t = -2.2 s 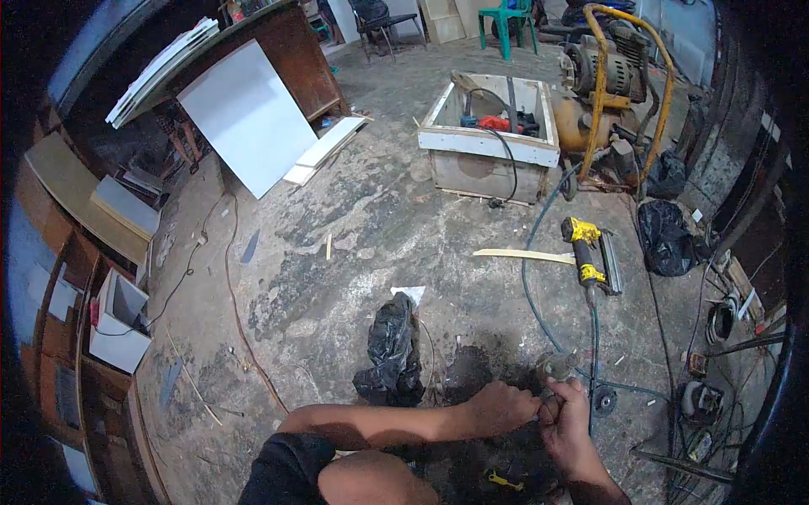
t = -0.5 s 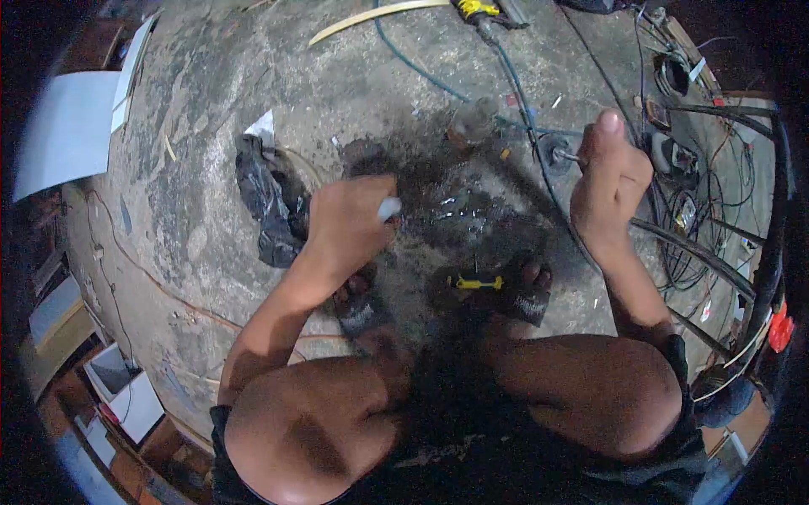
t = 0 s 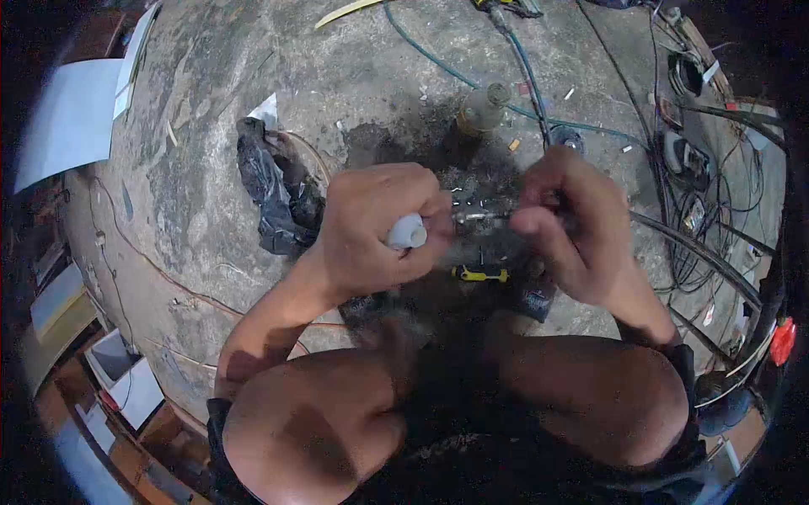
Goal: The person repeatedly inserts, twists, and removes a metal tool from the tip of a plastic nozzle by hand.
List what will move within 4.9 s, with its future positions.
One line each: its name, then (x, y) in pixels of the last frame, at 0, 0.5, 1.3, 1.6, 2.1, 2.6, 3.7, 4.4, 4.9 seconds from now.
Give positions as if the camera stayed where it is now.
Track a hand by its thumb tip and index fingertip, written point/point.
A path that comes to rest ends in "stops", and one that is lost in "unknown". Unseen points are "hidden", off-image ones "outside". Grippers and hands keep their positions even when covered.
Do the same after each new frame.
small white plastic nozzle bottle: (404, 232) (441, 245) (340, 201) (320, 193) (376, 173) (389, 188) (518, 418) (498, 295) (458, 218)
thin metal rod tool: (496, 217) (473, 238) hidden hidden (527, 221) (492, 248) (667, 404) (578, 337) (551, 216)
left hand: (437, 223)/(422, 219) (445, 236)/(441, 213) (383, 212)/(379, 202) (342, 179)/(337, 174) (427, 142)/(400, 150) (447, 149)/(405, 172) (551, 377)/(565, 306) (550, 287)/(495, 258) (487, 211)/(452, 192)
right hand: (506, 217)/(531, 201) (485, 287)/(486, 251) (462, 278)/(469, 264) (526, 241)/(515, 225) (527, 250)/(553, 204) (501, 313)/(545, 238) (666, 357)/(694, 349) (640, 418)/(653, 321) (557, 222)/(585, 201)

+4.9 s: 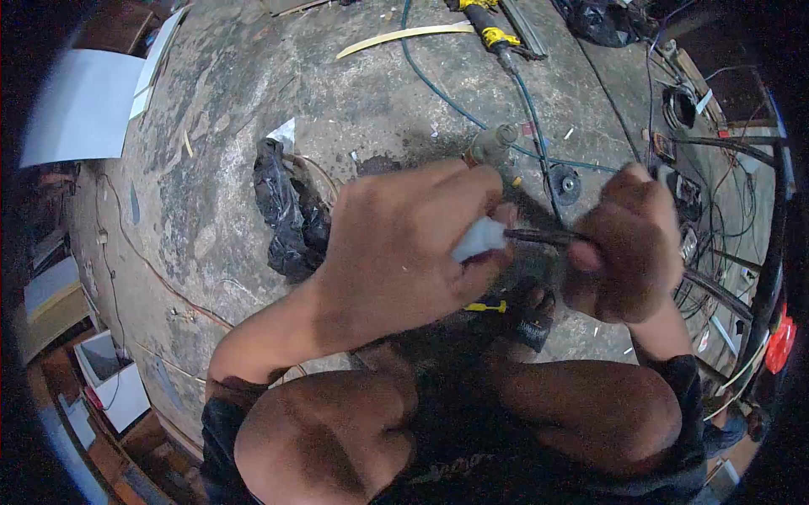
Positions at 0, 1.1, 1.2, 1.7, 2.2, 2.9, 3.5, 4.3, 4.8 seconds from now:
small white plastic nozzle bottle: (477, 239) (320, 149) (343, 140) (401, 152) (254, 112) (38, 205) (44, 220) (111, 495) outside
thin metal rod tool: (552, 237) (491, 235) (488, 238) (478, 254) hidden hidden hidden hidden hidden
left hand: (499, 233)/(473, 216) (325, 140)/(322, 132) (360, 134)/(347, 122) (409, 153)/(405, 121) (252, 126)/(212, 69) unknown
right hand: (557, 242)/(580, 224) (511, 250)/(518, 245) (496, 252)/(502, 246) (495, 260)/(504, 256) (491, 260)/(498, 252) (496, 270)/(492, 255) (491, 274)/(492, 261) (491, 273)/(493, 260) (488, 280)/(487, 264)

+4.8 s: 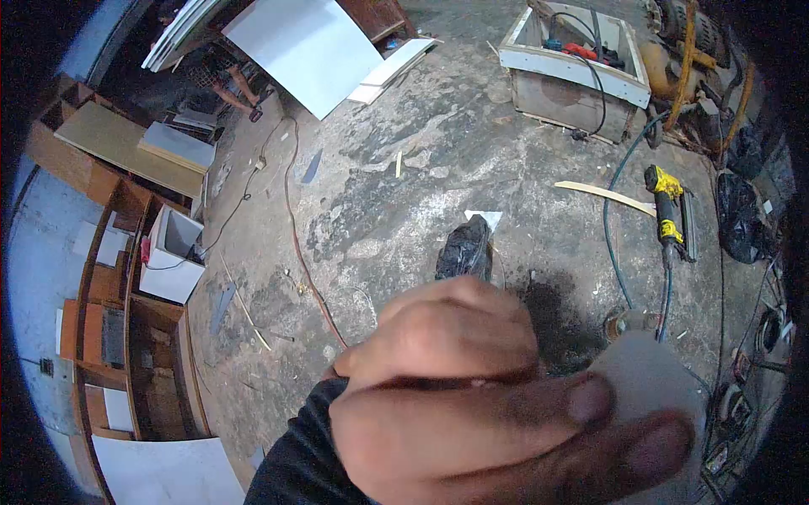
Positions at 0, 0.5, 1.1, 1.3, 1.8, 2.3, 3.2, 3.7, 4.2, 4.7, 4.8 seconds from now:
small white plastic nozzle bottle: (647, 401) (644, 415) (640, 404) (646, 372) (644, 355) (668, 361) (680, 356) (644, 355) (648, 327) (606, 362) (622, 368)
thin metal rod tool: hidden hidden hidden hidden (711, 397) (712, 366) hidden hidden hidden hidden hidden
left hand: (591, 401)/(602, 405) (558, 368)/(545, 358) (594, 402)/(583, 403) (600, 420)/(611, 362) (643, 372)/(652, 332) (664, 372)/(672, 346) (686, 358)/(676, 330) (680, 344)/(647, 339) (682, 303)/(651, 345) (635, 337)/(611, 369) (626, 321)/(609, 362)
right hand: (579, 419)/(585, 407) (579, 420)/(583, 407) (574, 419)/(581, 411) (584, 424)/(590, 420) (724, 423)/(728, 393) (710, 382)/(701, 351) (711, 332)/(680, 341) (669, 331)/(646, 334) (670, 311)/(652, 319) (627, 328)/(612, 338) (633, 326)/(615, 339)

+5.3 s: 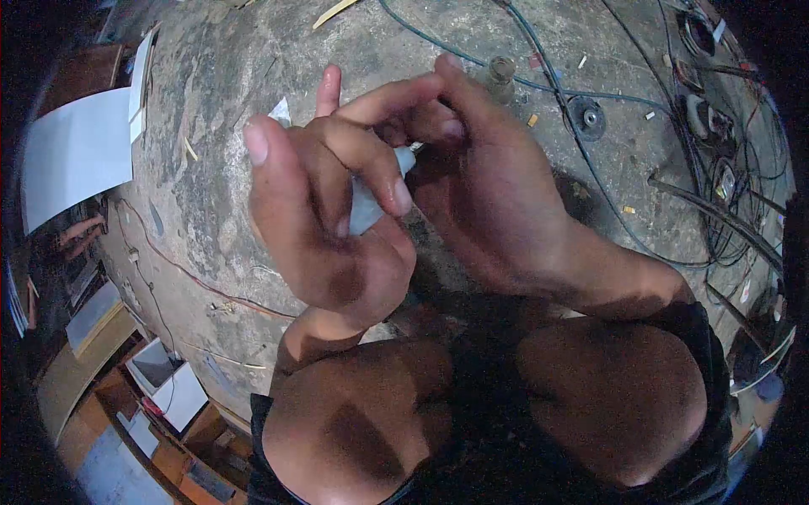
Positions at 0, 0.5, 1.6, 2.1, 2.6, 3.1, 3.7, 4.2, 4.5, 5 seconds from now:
small white plastic nozzle bottle: (369, 199) (396, 189) (338, 232) (343, 226) (275, 231) (264, 226) (286, 211) (309, 205) (321, 200) (250, 196)
thin metal rod tool: (416, 146) hidden (430, 153) (422, 166) (385, 207) (374, 217) (383, 213) (391, 203) (395, 197) (402, 188)
left hand: (249, 144)/(355, 215) (224, 188)/(344, 247) (164, 214)/(291, 313) (169, 185)/(284, 292) (169, 153)/(238, 242) (152, 157)/(238, 240) (127, 132)/(221, 236) (150, 116)/(244, 222) (214, 91)/(292, 206) (129, 159)/(173, 201)
right hand: (454, 69)/(377, 118) (451, 60)/(465, 131) (509, 26)/(531, 100) (466, 62)/(415, 169) (415, 232)/(396, 204) (385, 248)/(383, 213) (383, 240)/(387, 213) (389, 228)/(386, 213) (384, 220)/(380, 201) (414, 209)/(426, 196)

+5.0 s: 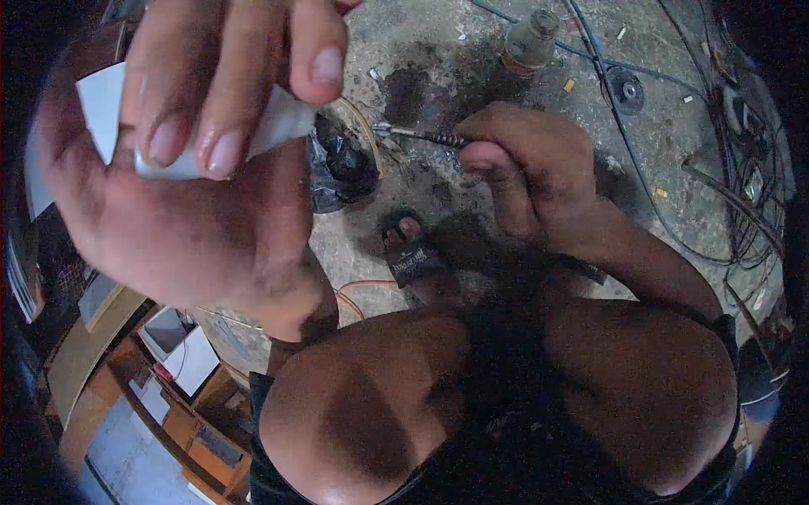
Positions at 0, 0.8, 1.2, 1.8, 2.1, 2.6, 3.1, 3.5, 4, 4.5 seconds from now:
small white plastic nozzle bottle: (234, 136) (303, 123) (369, 126) (289, 122) (299, 134) (339, 133) (437, 153) (406, 156) (418, 148) (286, 142)
thin metal rod tool: (436, 138) (431, 144) (431, 146) (432, 149) (433, 148) (441, 148) hidden hidden hidden (475, 116)
left hand: (75, 107)/(133, 153) outside/(228, 162) outside/(255, 140) (237, 13)/(202, 119) (260, 16)/(215, 122) outside/(243, 139) (259, 63)/(399, 198) (349, 16)/(353, 152) (315, 3)/(342, 117) (169, 98)/(194, 145)
right hand: (451, 163)/(464, 149) (454, 185)/(454, 163) (445, 185)/(442, 162) (463, 177)/(472, 148) (455, 179)/(467, 147) (450, 190)/(470, 163) (466, 163)/(468, 187) (456, 176)/(469, 194) (434, 161)/(461, 178) (506, 141)/(510, 144)

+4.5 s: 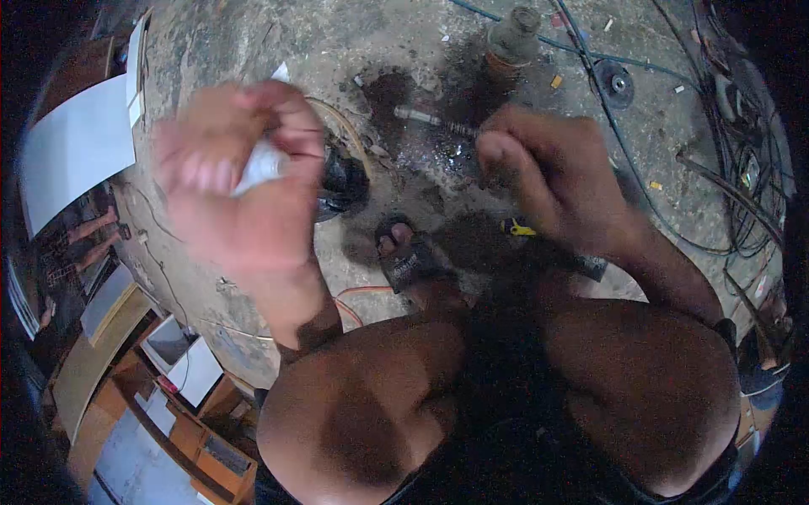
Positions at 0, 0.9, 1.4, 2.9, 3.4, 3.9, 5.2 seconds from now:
small white plastic nozzle bottle: (259, 168) (303, 139) (336, 175) (489, 202) (447, 201) (459, 234) hidden
thin metal rod tool: (451, 125) (445, 164) hidden hidden (545, 171) (582, 212) hidden
left hand: (144, 134)/(172, 179) (283, 77)/(268, 89) (229, 102)/(276, 152) (471, 187)/(478, 177) (483, 146)/(460, 178) (507, 172)/(480, 211) (512, 201)/(490, 191)
right hand: (484, 149)/(490, 151) (484, 203)/(504, 164) (464, 216)/(464, 183) (520, 161)/(537, 187) (565, 166)/(574, 171) (602, 221)/(618, 208) (542, 216)/(557, 206)

